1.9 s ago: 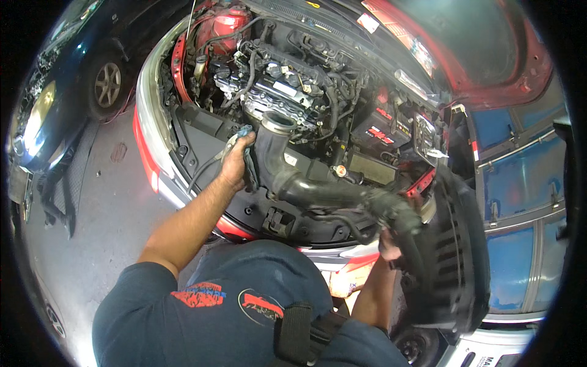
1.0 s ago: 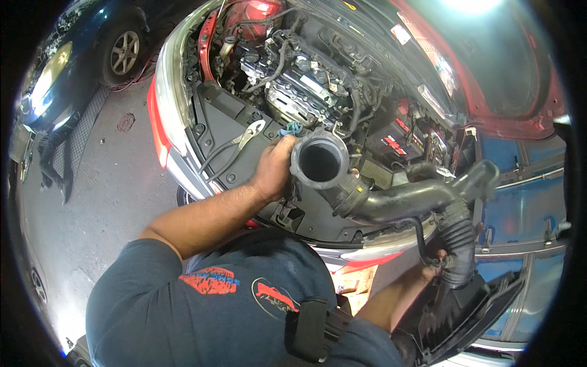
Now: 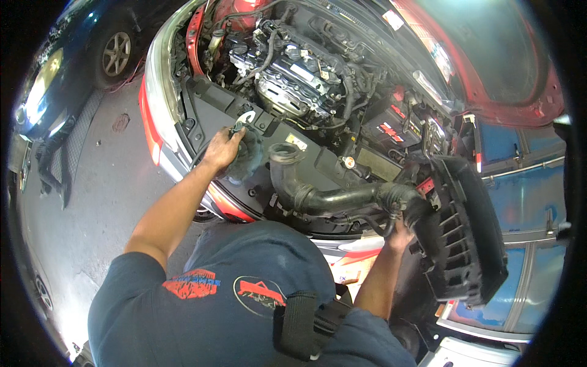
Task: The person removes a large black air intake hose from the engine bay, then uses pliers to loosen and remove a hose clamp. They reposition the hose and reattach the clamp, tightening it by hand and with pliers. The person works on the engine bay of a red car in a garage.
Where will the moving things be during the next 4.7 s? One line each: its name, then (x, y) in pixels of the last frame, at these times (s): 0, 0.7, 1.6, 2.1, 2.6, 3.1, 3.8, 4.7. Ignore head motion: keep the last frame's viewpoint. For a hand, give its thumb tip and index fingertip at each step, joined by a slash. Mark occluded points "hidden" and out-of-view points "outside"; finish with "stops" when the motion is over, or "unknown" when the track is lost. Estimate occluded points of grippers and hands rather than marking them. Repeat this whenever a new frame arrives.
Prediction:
black air intake hose with air filter cover: (385, 197) (369, 201) (342, 171) (320, 161) (337, 157) (332, 148) (340, 157) (337, 149)
dirty blue rag: (244, 156) (267, 177) (267, 177) (267, 177) (267, 177) (243, 177) (393, 221) (346, 207)
left hand: (243, 131)/(233, 129) (284, 145)/(274, 126) (260, 88)/(252, 73) (225, 64)/(245, 33) (301, 174)/(321, 141) (300, 165)/(314, 134) (304, 172)/(317, 158) (310, 147)/(320, 132)
right hand: (399, 206)/(419, 193) (395, 212)/(392, 206) (364, 189)/(355, 180) (343, 176)/(332, 169) (316, 189)/(305, 182) (235, 182)/(241, 164) (392, 222)/(393, 207) (335, 200)/(342, 192)

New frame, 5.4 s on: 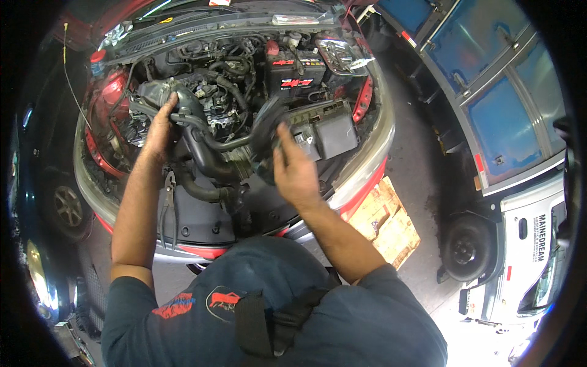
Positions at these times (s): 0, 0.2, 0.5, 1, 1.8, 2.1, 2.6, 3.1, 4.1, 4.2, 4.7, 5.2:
black air intake hose with air filter cover: (234, 151) (235, 157) (232, 165) (227, 162) (223, 168) (220, 170) (223, 169) (170, 128) (270, 87) (269, 92) (269, 106) (268, 104)
dirty blue rag: (266, 138) (298, 224) (245, 189) (281, 180) (301, 157) (356, 124) (324, 145) (265, 192) (263, 199) stops
left hand: (175, 96)/(191, 108) (173, 108)/(193, 121) (169, 111)/(186, 121) (160, 119)/(177, 127) (154, 132)/(173, 137) (152, 134)/(169, 135) (147, 147)/(164, 144) (70, 117)/(86, 108) (267, 43)/(251, 44) (266, 48)/(252, 48) (255, 69)/(243, 70) (247, 70)/(227, 62)
right hand: (277, 152)/(284, 125) (303, 215)/(305, 207) (254, 189)/(250, 168) (288, 179)/(287, 160) (300, 180)/(301, 164) (356, 136)/(370, 128) (315, 155)/(331, 143) (269, 193)/(279, 157) (350, 87)/(349, 96) (347, 87)/(349, 95) (340, 90)/(348, 94) (345, 96)/(353, 86)

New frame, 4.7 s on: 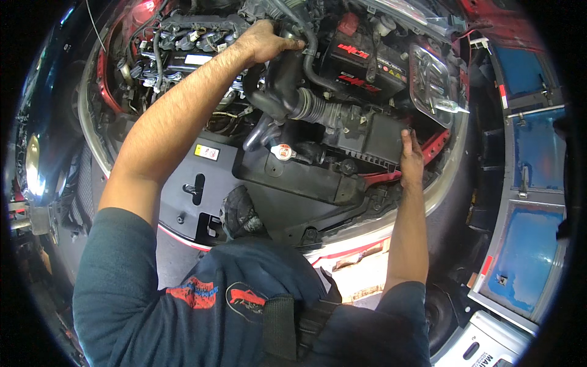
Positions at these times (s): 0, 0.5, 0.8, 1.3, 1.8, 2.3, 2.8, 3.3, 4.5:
black air intake hose with air filter cover: (303, 103) (297, 107) (300, 120) (344, 76) (351, 71) (350, 75) (340, 78) (331, 93) (297, 145)
crumpled white wad: hidden hidden hidden hidden (281, 2) (286, 8) (122, 163) (180, 280) (414, 203)
left hand: (303, 46)/(289, 38) (279, 49)/(266, 21) (288, 57)/(261, 46) (365, 61)/(340, 21) (290, 23)/(290, 19) (279, 4)/outside (116, 163)/(119, 164) (173, 273)/(173, 276) (260, 156)/(241, 120)
right hand: (406, 131)/(414, 133) (408, 147)/(424, 132) (416, 157)/(437, 146) (328, 120)/(343, 98) (367, 105)/(376, 91) (365, 108)/(377, 93) (359, 93)/(367, 81) (353, 97)/(362, 80) (416, 200)/(435, 185)

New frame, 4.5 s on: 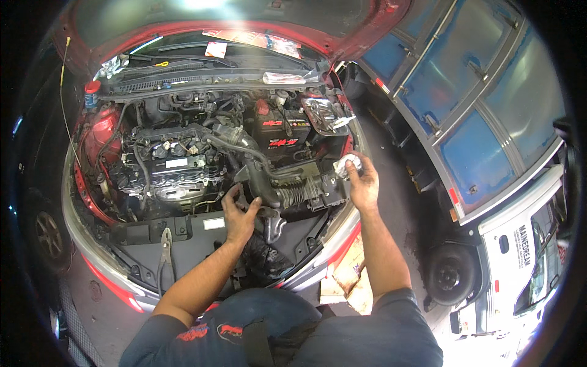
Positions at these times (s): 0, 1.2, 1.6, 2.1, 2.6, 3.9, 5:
black air intake hose with air filter cover: (275, 183) (258, 212) (265, 198) (281, 156) (277, 126) (252, 144) (256, 141)
crumpled white wad: (347, 165) (267, 59) stops
left hand: (259, 199)/(234, 187) (272, 255)/(251, 240) (273, 245)/(256, 232) (295, 181)/(282, 191) (282, 154)/(268, 163) (255, 175)/(247, 179) (259, 161)/(251, 158)
right hand: (346, 162)/(349, 152) (265, 69)/(268, 64) (310, 212)/(298, 176) (318, 174)/(325, 139) (310, 103)/(309, 87) (235, 115)/(233, 97) (234, 115)/(235, 90)

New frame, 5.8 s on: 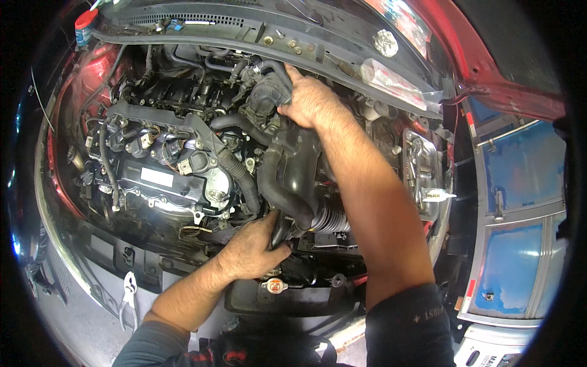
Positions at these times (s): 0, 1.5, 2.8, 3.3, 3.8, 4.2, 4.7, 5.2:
black air intake hose with air filter cover: (298, 179) (297, 198) stops
dirty blue rag: (250, 326) (250, 326) (234, 327) (224, 355) (245, 345) (244, 318) (254, 327) (254, 327)
slip-joint pliers: (128, 296) (128, 296) (128, 296) (128, 296) (128, 296) (130, 296) (149, 292) (179, 349)
left hand: (286, 248)/(282, 219) (228, 275)/(219, 257) (224, 316)/(225, 295) outside/(195, 326) outside/(241, 348) (147, 315)/(125, 296) (155, 309)/(142, 291) (156, 346)/(158, 342)
right hand: (279, 112)/(293, 64) (285, 125)/(304, 68) outside/(241, 330) (220, 353)/(212, 326) (229, 326)/(225, 300) (240, 331)/(241, 313) (199, 357)/(198, 333) outside/(225, 358)

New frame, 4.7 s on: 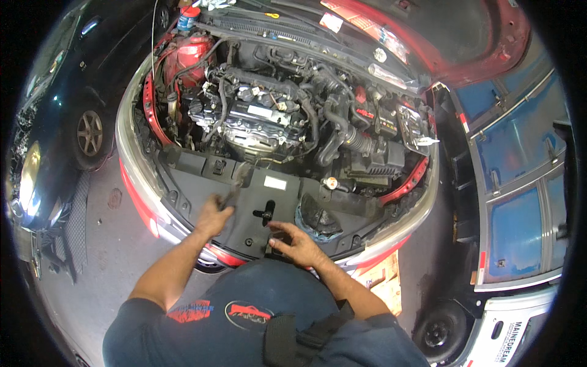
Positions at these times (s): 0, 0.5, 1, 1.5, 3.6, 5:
slip-joint pliers: (232, 193) (273, 199) (277, 177) (317, 60) (314, 74) (303, 63)
left hand: (233, 207)/(219, 200) (251, 201)/(243, 215) (251, 175)/(257, 167) (278, 37)/(283, 44) (311, 71)/(304, 66) (317, 72)/(303, 55)
right hand: (271, 241)/(272, 222) (308, 219)/(305, 218) (300, 207)/(294, 187) (353, 56)/(347, 69) (339, 83)/(340, 82) (317, 62)/(327, 53)

